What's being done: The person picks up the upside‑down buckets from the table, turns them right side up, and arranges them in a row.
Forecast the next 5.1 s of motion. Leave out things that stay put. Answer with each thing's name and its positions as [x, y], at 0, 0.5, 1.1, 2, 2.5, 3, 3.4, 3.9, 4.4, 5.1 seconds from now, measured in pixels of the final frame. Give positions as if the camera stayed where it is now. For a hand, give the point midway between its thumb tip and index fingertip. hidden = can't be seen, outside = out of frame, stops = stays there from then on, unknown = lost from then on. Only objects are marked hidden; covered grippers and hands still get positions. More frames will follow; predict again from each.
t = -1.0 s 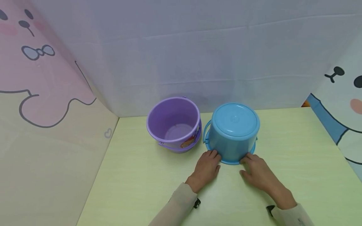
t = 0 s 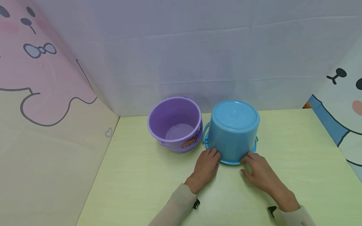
blue plastic bucket: [233, 132] [233, 131] [230, 130] [228, 129] [228, 128] [227, 127] [228, 126] [228, 125] stops
left hand: [217, 161] [218, 160] [217, 159] [217, 159] [216, 158] [215, 157] [215, 156] [214, 153] [214, 151] [213, 151]
right hand: [240, 168] [243, 165] [243, 162] [248, 157] [249, 156] [246, 154] [248, 154] [248, 153] [248, 151] [251, 147]

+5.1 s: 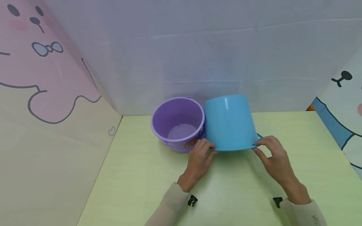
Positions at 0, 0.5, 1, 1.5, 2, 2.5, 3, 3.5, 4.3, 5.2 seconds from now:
blue plastic bucket: [230, 124] [230, 123] [231, 129] [230, 133] [231, 132] [232, 133] [234, 137] [235, 139] [241, 141] [243, 138]
left hand: [215, 151] [214, 149] [213, 146] [212, 146] [211, 146] [210, 145] [210, 143] [209, 143] [211, 143] [211, 139]
right hand: [254, 148] [254, 146] [254, 143] [258, 143] [264, 146] [262, 148] [266, 145] [267, 147] [276, 140] [279, 136]

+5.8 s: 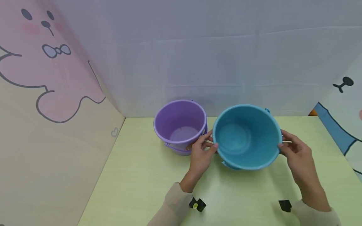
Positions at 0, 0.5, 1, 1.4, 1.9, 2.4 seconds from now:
blue plastic bucket: [245, 137] [247, 134] [247, 131] [246, 129] stops
left hand: [214, 137] [217, 131] [218, 128] [218, 125] stops
right hand: [279, 135] [280, 129] [278, 123] [276, 121] [274, 118] [276, 117]

